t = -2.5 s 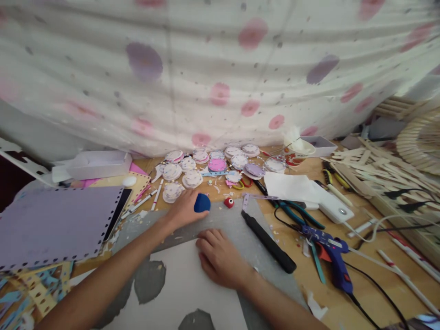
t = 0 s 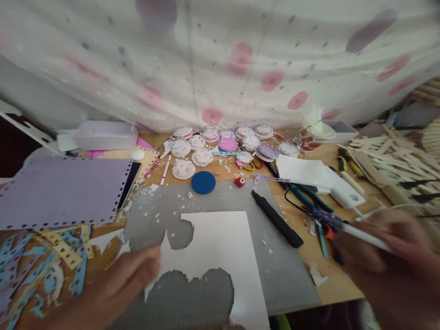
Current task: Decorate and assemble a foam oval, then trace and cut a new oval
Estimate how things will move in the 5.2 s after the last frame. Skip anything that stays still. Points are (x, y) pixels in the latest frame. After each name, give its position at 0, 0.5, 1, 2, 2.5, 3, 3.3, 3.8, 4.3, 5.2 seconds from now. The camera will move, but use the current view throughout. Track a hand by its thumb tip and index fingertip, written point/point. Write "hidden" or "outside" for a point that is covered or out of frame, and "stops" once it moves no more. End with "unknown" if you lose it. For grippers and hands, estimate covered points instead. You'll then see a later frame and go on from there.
white marker with black bands: (368, 238) (242, 211) (241, 209) (242, 211) (237, 213) (237, 214) (239, 215) (238, 215) (236, 215) (243, 214)
right hand: (374, 225)/(361, 227) (221, 203)/(226, 209) (220, 201)/(224, 207) (220, 202)/(224, 207) (215, 205)/(228, 213) (216, 207)/(227, 214) (217, 207)/(228, 214) (217, 207)/(228, 215) (217, 207)/(227, 214) (223, 207)/(233, 213)

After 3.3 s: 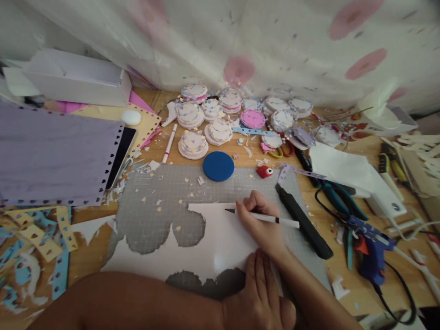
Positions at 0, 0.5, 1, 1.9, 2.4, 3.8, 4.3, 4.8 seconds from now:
white foam sheet with cut-outs: (212, 247) (212, 247) (212, 248) (213, 248) (214, 248) (211, 250) (211, 250) (210, 257)
white marker with black bands: (266, 218) (264, 217) (261, 216) (271, 217) (257, 226) (275, 212) (272, 209) (284, 209)
left hand: (281, 297)/(273, 305) (280, 296)/(271, 304) (280, 297)/(273, 304) (280, 297)/(273, 304) (280, 295)/(273, 303) (281, 297)/(273, 302) (279, 297)/(272, 301) (282, 298)/(275, 285)
right hand: (237, 203)/(252, 215) (236, 202)/(251, 215) (236, 202)/(250, 214) (243, 203)/(258, 214) (230, 208)/(243, 221) (253, 212)/(266, 218) (246, 202)/(259, 210) (266, 197)/(269, 201)

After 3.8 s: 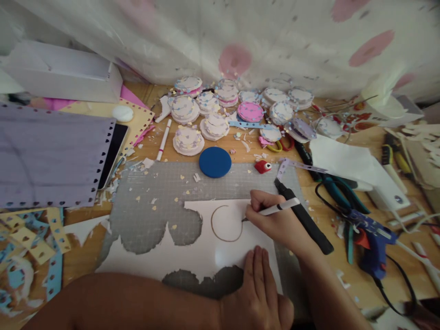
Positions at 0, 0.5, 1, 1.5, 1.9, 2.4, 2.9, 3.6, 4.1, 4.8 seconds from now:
white foam sheet with cut-outs: (208, 248) (209, 248) (206, 257) outside outside outside outside (235, 271) (227, 256) (233, 264)
white marker with black bands: (274, 209) (270, 206) (280, 204) outside outside (254, 312) (167, 178) stops
black utility knife: (305, 218) (305, 218) (305, 218) (305, 218) (305, 218) (305, 218) (309, 212) (283, 245) (292, 250) (306, 258)
left hand: (279, 295)/(271, 299) (278, 294)/(271, 298) (281, 297)/(273, 283) outside/(253, 269) outside outside (171, 205)/(156, 184) (223, 273)/(219, 213) (224, 272)/(217, 211) (225, 269)/(217, 209)
right hand: (251, 209)/(264, 215) (244, 199)/(257, 207) (264, 193)/(268, 198) outside outside outside (314, 229)/(303, 214) (294, 259)/(276, 230) unknown

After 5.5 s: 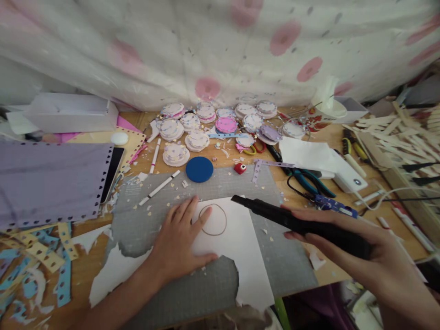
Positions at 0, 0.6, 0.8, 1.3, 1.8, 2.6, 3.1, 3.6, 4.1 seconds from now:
white foam sheet with cut-outs: (214, 244) (211, 240) (210, 239) (211, 238) (214, 233) (215, 233) (213, 235) (202, 240) hidden
black utility knife: (302, 226) (285, 230) (279, 227) (277, 223) (276, 224) (272, 234) (274, 235) (253, 250) (243, 258)
right hand: (305, 234)/(294, 217) (283, 239)/(267, 223) (282, 238)/(264, 219) (241, 212)/(235, 208) (244, 216)/(235, 211) (240, 220)/(231, 217) (243, 222)/(234, 218) (225, 236)/(215, 234) (222, 242)/(212, 244)

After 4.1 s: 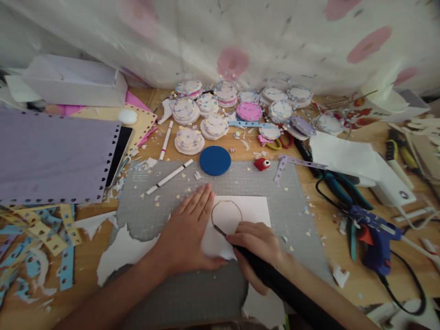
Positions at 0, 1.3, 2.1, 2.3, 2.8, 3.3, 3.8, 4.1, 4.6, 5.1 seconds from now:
black utility knife: (275, 280) (265, 272) (262, 275) (267, 274) (272, 276) (290, 285) (290, 284) (294, 282) (338, 250) (285, 287)
right hand: (238, 246)/(228, 249) (234, 241)/(225, 232) (232, 244)/(220, 239) (236, 245)/(224, 242) (241, 242)/(230, 245) (242, 246)/(232, 251) (236, 254)/(227, 254) (242, 254)/(233, 257) (276, 232)/(266, 235) (237, 233)/(240, 228)

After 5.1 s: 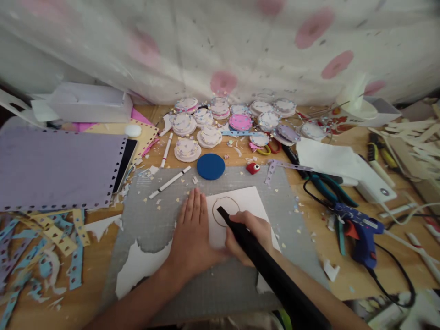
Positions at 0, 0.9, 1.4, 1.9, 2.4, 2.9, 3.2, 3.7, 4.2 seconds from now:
white foam sheet with cut-outs: (217, 237) (216, 235) (216, 243) (218, 252) (217, 252) (216, 252) (216, 252) (216, 251) (213, 244)
black utility knife: (269, 270) (254, 259) (299, 208) (278, 194) (272, 196) (268, 190) (269, 190) (271, 190) (308, 199)
left hand: (225, 244)/(206, 196) (225, 244)/(205, 196) (218, 257)/(210, 196) (219, 234)/(220, 200) unknown
right hand: (230, 228)/(231, 223) (226, 232)/(224, 232) (255, 198)/(255, 188) (242, 199)/(245, 195) (233, 205)/(245, 197) (230, 204)/(240, 199) (227, 201)/(239, 201) (233, 198)/(245, 202) (257, 186)/(267, 202)

